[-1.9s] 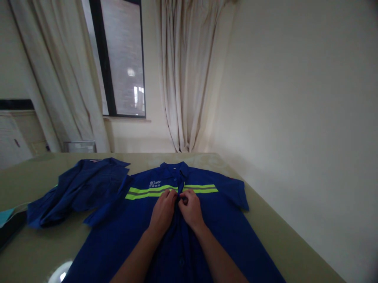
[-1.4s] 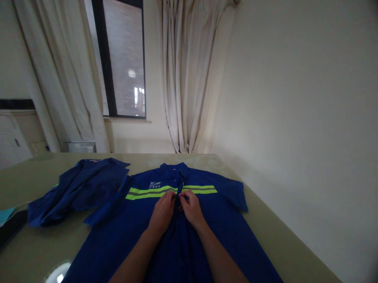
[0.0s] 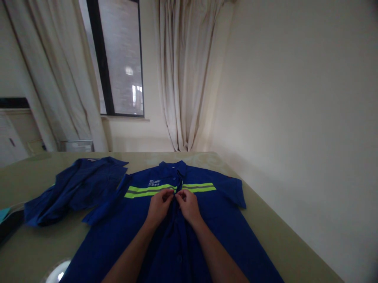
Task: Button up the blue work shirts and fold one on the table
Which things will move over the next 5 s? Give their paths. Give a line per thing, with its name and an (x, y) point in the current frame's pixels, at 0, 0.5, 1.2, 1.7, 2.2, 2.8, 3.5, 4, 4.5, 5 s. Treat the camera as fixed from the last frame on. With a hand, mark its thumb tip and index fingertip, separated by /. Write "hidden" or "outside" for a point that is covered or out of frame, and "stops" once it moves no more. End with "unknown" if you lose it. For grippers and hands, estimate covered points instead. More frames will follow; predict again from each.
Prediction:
blue work shirt with wide neon stripes: (177, 226) (176, 225) (176, 225) (176, 227) (177, 229) (176, 229) (177, 230) (177, 234) (178, 236) (178, 237)
left hand: (172, 195)/(175, 192) (171, 197)/(174, 197) (172, 193)/(173, 195) (171, 199)/(175, 199) (171, 195)/(174, 197) (174, 195)/(174, 193) (173, 198)/(177, 197) (168, 213)/(175, 200) (173, 192)/(174, 190) (173, 188)/(176, 189)
right hand: (177, 194)/(176, 196) (177, 195)/(175, 196) (176, 197)/(172, 198) (179, 196)/(175, 196) (177, 197)/(173, 194) (177, 196)/(174, 196) (179, 194)/(177, 197) (173, 192)/(178, 193) (182, 186)/(180, 185) (180, 190)/(177, 187)

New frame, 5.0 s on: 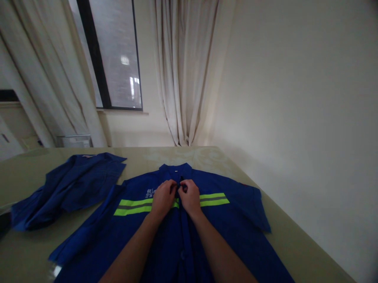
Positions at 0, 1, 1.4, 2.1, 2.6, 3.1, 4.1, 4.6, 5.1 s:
blue work shirt with wide neon stripes: (180, 237) (179, 241) (179, 241) (180, 241) (181, 241) (173, 241) (174, 225) (173, 224) (174, 221)
left hand: (174, 186)/(177, 186) (174, 185)/(178, 185) (176, 185)/(177, 186) (176, 187)/(178, 183) (172, 186)/(174, 184) (163, 183)/(168, 178) (124, 192)/(122, 194) (113, 187)/(108, 194) (113, 178)/(116, 168)
right hand: (182, 188)/(179, 185) (179, 185)/(175, 185) (179, 187)/(177, 187) (180, 183)/(179, 185) (182, 184)/(178, 185) (167, 194)/(171, 181) (164, 219)/(169, 198) (161, 209)/(164, 192) (161, 209)/(164, 193)

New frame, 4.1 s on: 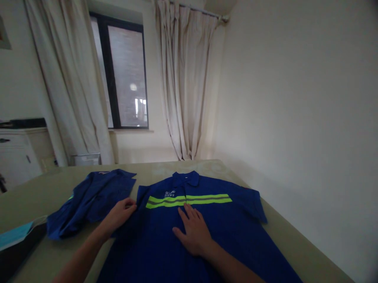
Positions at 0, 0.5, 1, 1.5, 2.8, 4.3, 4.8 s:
left hand: (138, 203)/(135, 207) (127, 200)/(122, 207) (129, 191)/(131, 181) (154, 223)/(157, 209) (185, 221)/(179, 203) (185, 278)/(190, 242) unknown
right hand: (174, 229)/(177, 209) (171, 220)/(172, 204) stops

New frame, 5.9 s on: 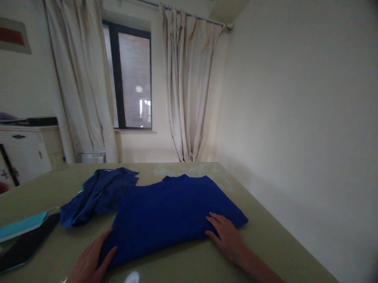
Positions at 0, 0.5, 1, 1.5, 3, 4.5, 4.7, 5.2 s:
blue work shirt with wide neon stripes: (176, 212) (209, 225) (222, 192) stops
blue work shirt with thin neon stripes: (100, 194) (100, 194) (100, 194) (148, 206) (166, 246) (169, 255) (172, 251) (173, 254)
right hand: (206, 233)/(206, 219) (188, 261)/(192, 231) (209, 202)/(208, 196) (186, 205)/(189, 193) (187, 211)/(188, 196) (182, 212)/(180, 206) (194, 201)/(191, 199) (202, 197)/(202, 194)

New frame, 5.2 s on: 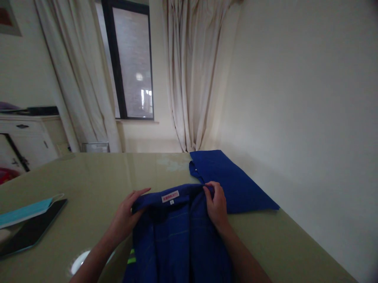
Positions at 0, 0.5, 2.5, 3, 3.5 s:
blue work shirt with thin neon stripes: (176, 245) (177, 246) (176, 213) (164, 214) (159, 215)
left hand: (145, 204)/(150, 192) (145, 202)/(149, 196) (159, 221)/(153, 201) (148, 236)/(155, 216) (166, 203)/(166, 197)
right hand: (206, 186)/(207, 184) (205, 190)/(201, 192) (218, 273)/(212, 257) (226, 232)/(211, 218) outside/(146, 272)

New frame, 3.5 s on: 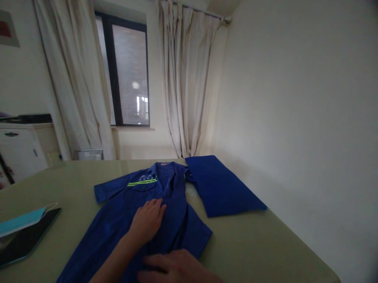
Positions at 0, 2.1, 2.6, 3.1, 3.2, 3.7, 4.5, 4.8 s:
blue work shirt with thin neon stripes: (155, 219) (149, 209) (151, 211) (151, 211) (151, 212) (162, 214) (160, 202) (160, 200)
left hand: (162, 208)/(161, 202) (162, 213)/(163, 206) (160, 213)/(161, 204) (160, 213)/(161, 205) (159, 213)/(161, 205) (164, 217)/(164, 208) (166, 218)/(163, 203) (157, 207)/(160, 206)
right hand: outside/(143, 272) (159, 175)/(158, 172) (170, 168)/(166, 172) (166, 178)/(164, 175) (171, 172)/(169, 169) (198, 186)/(198, 179) (176, 193)/(174, 189) (165, 231)/(168, 219)

